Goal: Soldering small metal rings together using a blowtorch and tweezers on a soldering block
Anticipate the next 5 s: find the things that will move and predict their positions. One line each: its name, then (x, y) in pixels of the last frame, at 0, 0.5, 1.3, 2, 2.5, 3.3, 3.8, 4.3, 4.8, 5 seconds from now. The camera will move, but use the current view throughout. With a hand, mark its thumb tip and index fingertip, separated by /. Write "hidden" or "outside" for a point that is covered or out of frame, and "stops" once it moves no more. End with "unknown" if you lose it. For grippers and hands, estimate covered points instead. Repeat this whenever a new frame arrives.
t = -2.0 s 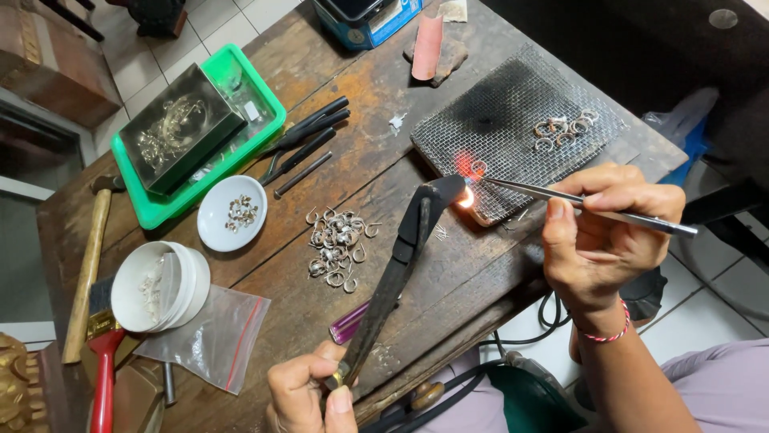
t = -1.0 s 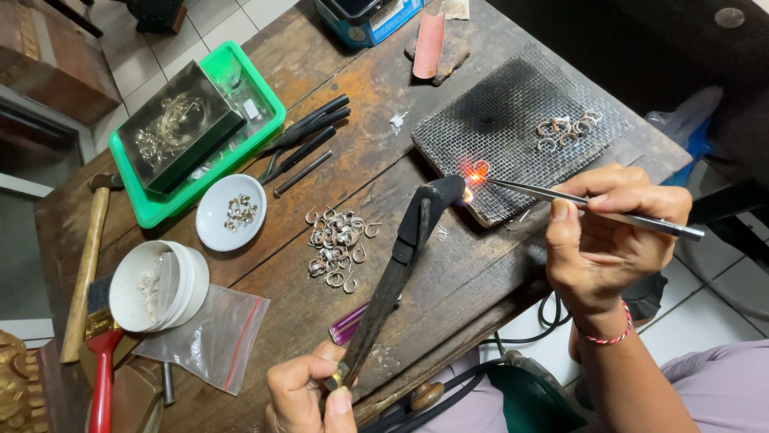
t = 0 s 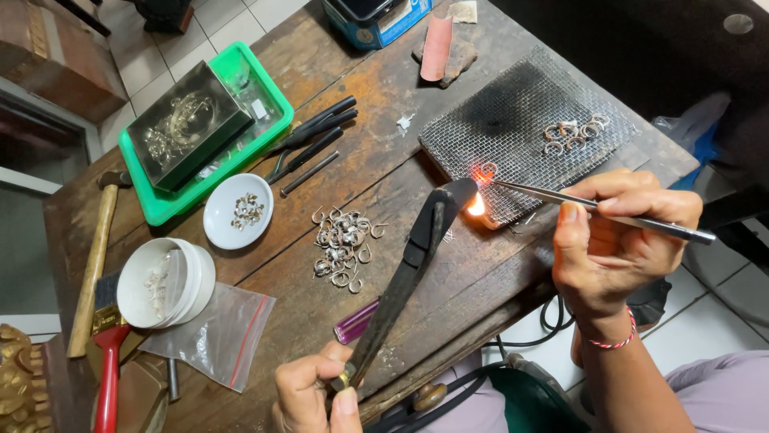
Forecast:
black gas blowtorch: (404, 277) (401, 276) (344, 238) (372, 260) (345, 259) (354, 260) (346, 258) (370, 264) (364, 272) (360, 278)
steel tweezers: (603, 209) (606, 214) (520, 265) (592, 248) (578, 211) (647, 187) (719, 149) (693, 182) (612, 233) (608, 244)
small silver ring: (488, 170) (488, 170) (488, 170) (488, 170) (488, 170) (528, 162) (595, 115) (572, 121) stops
left hand: (345, 387)/(333, 366) (344, 389)/(329, 370) (309, 386)/(297, 355) (329, 393)/(314, 356) (312, 397)/(298, 371) (317, 389)/(298, 366) (320, 382)/(297, 357) (328, 374)/(317, 355) (329, 388)/(321, 359) (324, 395)/(319, 369)
right hand: (575, 198)/(616, 209) (577, 202)/(620, 213) (493, 261)/(521, 269) (564, 232)/(601, 249) (554, 201)/(580, 210) (632, 180)/(674, 183) (703, 136)/(733, 145) (669, 166)/(714, 180) (594, 228)/(629, 229) (590, 239)/(623, 243)

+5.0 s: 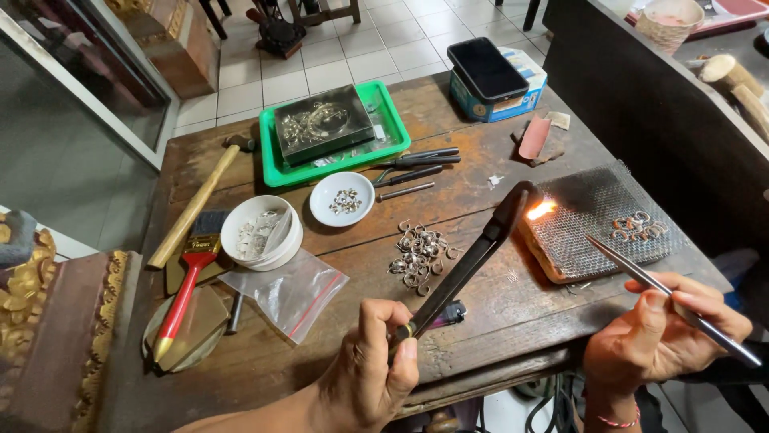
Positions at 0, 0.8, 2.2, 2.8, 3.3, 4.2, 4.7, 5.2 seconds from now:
black gas blowtorch: (469, 262) (478, 249) (465, 270) (465, 274) (456, 267) (446, 263) (456, 263) (467, 273)
steel tweezers: (673, 300) (509, 287) (584, 246) (687, 288) (663, 275) (695, 282) (673, 265) (666, 247)
small silver ring: (452, 253) (452, 250) (572, 218) (587, 226) (590, 229) (602, 227) (596, 228) (566, 223)
left hand: (411, 345)/(405, 326) (406, 343)/(403, 321) (407, 354)/(397, 322) (409, 356)/(398, 332) (407, 350)/(393, 327) (403, 350)/(386, 325) (410, 347)/(395, 326) (409, 356)/(398, 331)
right hand: (659, 291)/(685, 302) (498, 285)/(508, 283) (601, 294)/(590, 284) (669, 275)/(691, 286) (642, 263)/(660, 268) (674, 270)/(699, 279) (659, 255)/(677, 255) (647, 241)/(672, 241)

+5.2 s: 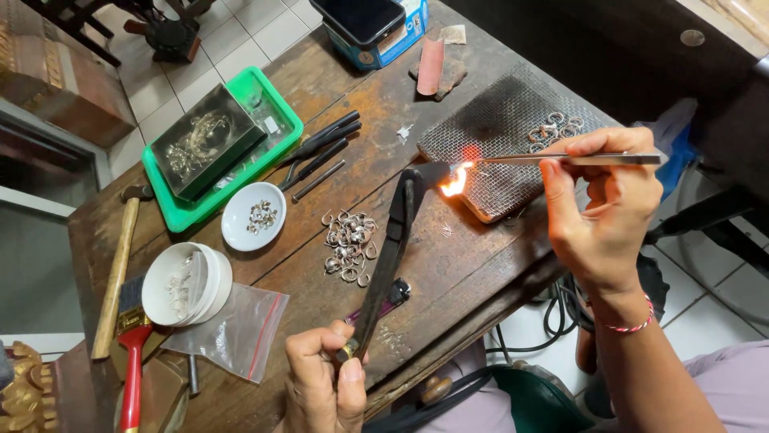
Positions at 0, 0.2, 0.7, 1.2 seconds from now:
steel tweezers: (570, 159) (586, 166) (584, 189) (579, 196)
right hand: (550, 158)/(573, 151) (561, 159)/(586, 153) (568, 182)/(604, 189) (564, 194)/(600, 194)

